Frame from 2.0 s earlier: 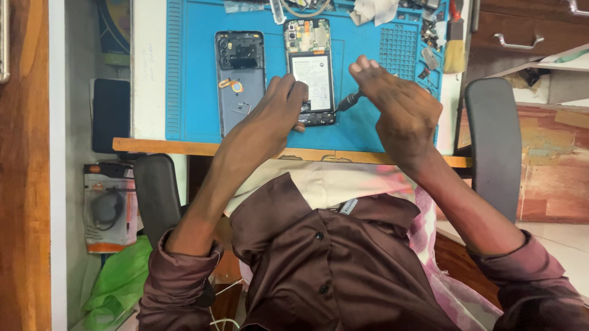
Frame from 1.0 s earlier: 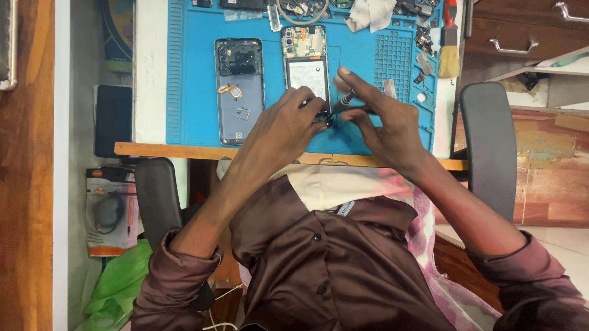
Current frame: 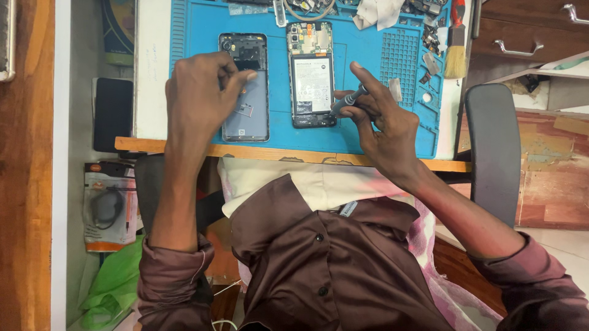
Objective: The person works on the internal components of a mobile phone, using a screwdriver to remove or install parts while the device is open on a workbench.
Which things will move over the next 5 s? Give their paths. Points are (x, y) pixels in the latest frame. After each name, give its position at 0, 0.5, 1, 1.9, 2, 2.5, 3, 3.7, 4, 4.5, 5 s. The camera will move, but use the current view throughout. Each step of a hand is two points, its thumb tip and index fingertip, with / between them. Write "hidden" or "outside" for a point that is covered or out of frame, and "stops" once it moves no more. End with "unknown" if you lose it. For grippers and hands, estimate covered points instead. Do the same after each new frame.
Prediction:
dark grey precision screwdriver: (349, 100) (338, 104) (328, 114) (333, 111) (334, 110) (338, 109) (337, 111) (339, 111) (340, 110) (357, 97) (341, 96)
left hand: (253, 76)/(235, 77) (264, 84)/(240, 87) (321, 131)/(322, 107) (333, 122)/(334, 100) (331, 119)/(340, 103) (327, 125)/(326, 99) (323, 128)/(322, 114) (326, 126)/(322, 118) (325, 123)/(321, 118) (279, 79)/(272, 76) (248, 74)/(229, 87)
right hand: (351, 107)/(359, 63) (326, 115)/(335, 92) (348, 112)/(325, 100) (327, 128)/(330, 87) (329, 127)/(332, 83) (343, 112)/(342, 80) (367, 105)/(344, 81) (343, 119)/(347, 79) (338, 119)/(341, 78) (356, 105)/(382, 58) (339, 106)/(358, 55)

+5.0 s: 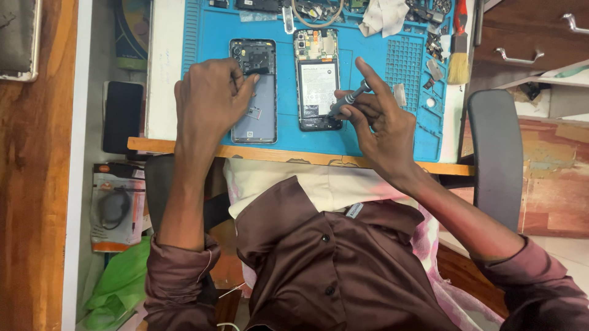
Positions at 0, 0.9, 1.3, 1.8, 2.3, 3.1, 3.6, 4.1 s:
dark grey precision screwdriver: (347, 99) (328, 107) (329, 111) (333, 117) (329, 116) (334, 113) stops
left hand: (257, 78)/(239, 90) (323, 132)/(324, 111) (322, 134)/(324, 111) (322, 121)/(333, 103) (325, 119)/(333, 105) (334, 127)/(320, 107) (324, 125)/(322, 116) (322, 125)/(323, 116)
right hand: (346, 109)/(365, 60) (323, 119)/(325, 94) (339, 116)/(328, 98) (334, 124)/(324, 92) (326, 129)/(322, 94) (339, 119)/(334, 84) (363, 109)/(333, 86) (345, 119)/(336, 92)

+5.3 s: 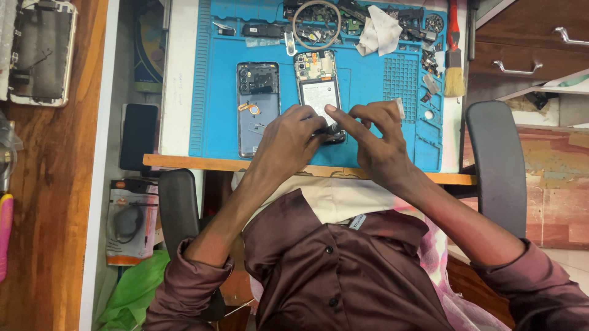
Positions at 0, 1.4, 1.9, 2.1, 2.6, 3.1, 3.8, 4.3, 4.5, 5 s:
dark grey precision screwdriver: (333, 129) (341, 119) (337, 123) (331, 127) (318, 134) (324, 135) (327, 134) (325, 136) (326, 134) (330, 131)
left hand: (324, 139)/(322, 129) (266, 94)/(250, 105) (271, 100)/(253, 112) (281, 106)/(261, 115) (314, 145)/(312, 126) (316, 144)/(316, 128) stops
right hand: (362, 126)/(331, 111) (342, 128)/(342, 87) (344, 131)/(336, 94) (335, 136)/(322, 107) (332, 134)/(315, 122) (353, 126)/(323, 114) (354, 130)/(324, 111) (333, 139)/(322, 117) (341, 136)/(323, 112) (331, 141)/(328, 110)

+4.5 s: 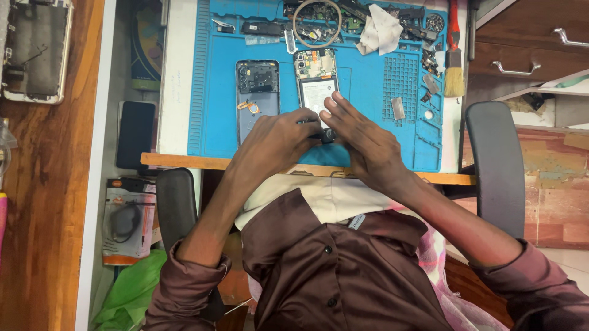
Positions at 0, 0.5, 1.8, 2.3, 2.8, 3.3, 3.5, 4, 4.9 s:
dark grey precision screwdriver: (328, 134) (332, 131) (338, 127) (327, 127) (336, 131) (335, 127) (339, 128) (339, 130) (356, 105)
left hand: (314, 142)/(318, 133) (313, 142)/(317, 132) (277, 101)/(263, 111) (332, 150)/(332, 116) (336, 144)/(320, 132) (332, 147)/(327, 132) (329, 144)/(325, 134) (328, 145)/(325, 134) (289, 105)/(284, 102)
right hand: (343, 136)/(325, 112) (333, 141)/(330, 110) (329, 138)/(331, 119) (357, 136)/(330, 126) (337, 136)/(332, 111) (366, 120)/(335, 110) (345, 131)/(336, 109) (366, 125)/(334, 110) (353, 112)/(374, 66)

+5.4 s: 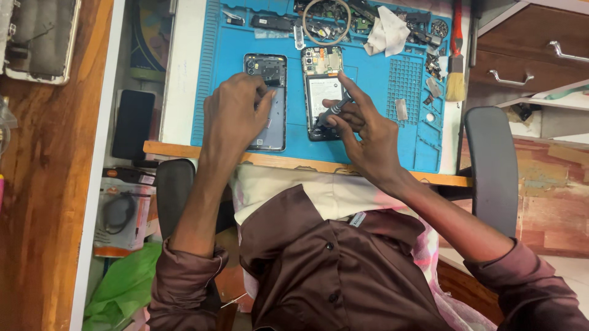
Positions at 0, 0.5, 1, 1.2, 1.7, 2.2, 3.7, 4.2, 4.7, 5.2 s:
dark grey precision screwdriver: (335, 109) (324, 117) (315, 116) (318, 117) (316, 117) (315, 125) (317, 121) (318, 119) (317, 124) (315, 126)
left hand: (272, 94)/(262, 95) (275, 97)/(261, 101) (295, 109)/(288, 101) (294, 108)/(288, 101) (291, 105)/(284, 100) (295, 106)/(290, 99) (315, 129)/(323, 108) (311, 124)/(319, 102) (319, 146)/(311, 118) (306, 136)/(298, 125)
right hand: (334, 120)/(343, 74) (329, 126)/(325, 90) (306, 129)/(309, 102) (326, 122)/(307, 100) (317, 124)/(309, 99) (320, 127)/(310, 119) (317, 133)/(313, 99) (314, 133)/(314, 101) (319, 132)/(316, 108) (341, 124)/(309, 108)

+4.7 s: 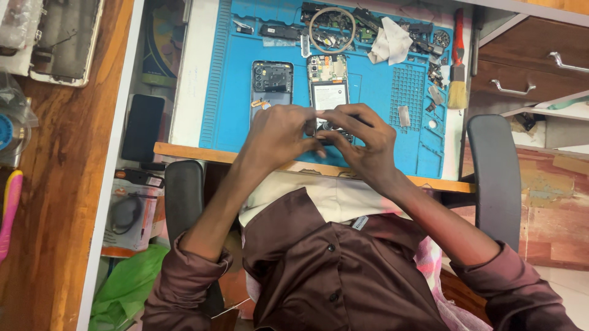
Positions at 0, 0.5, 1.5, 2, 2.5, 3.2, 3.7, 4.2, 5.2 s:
dark grey precision screwdriver: (324, 127) (321, 129) (325, 126) (326, 125) (332, 121) (343, 110) (341, 111) (341, 112) (323, 133)
left hand: (325, 149)/(317, 122) (312, 139)/(304, 129) (312, 136)/(314, 128) (311, 135)/(314, 125) (316, 135)/(316, 124) (307, 131)/(313, 125) (317, 141)/(311, 130) (282, 107)/(274, 106) (306, 133)/(305, 125)
right hand: (325, 134)/(323, 111) (347, 128)/(317, 111) (351, 131)/(324, 103) (347, 130)/(324, 101) (330, 130)/(336, 92) (338, 119)/(353, 77) (336, 118)/(353, 74) (336, 122)/(346, 80) (327, 138)/(318, 123)

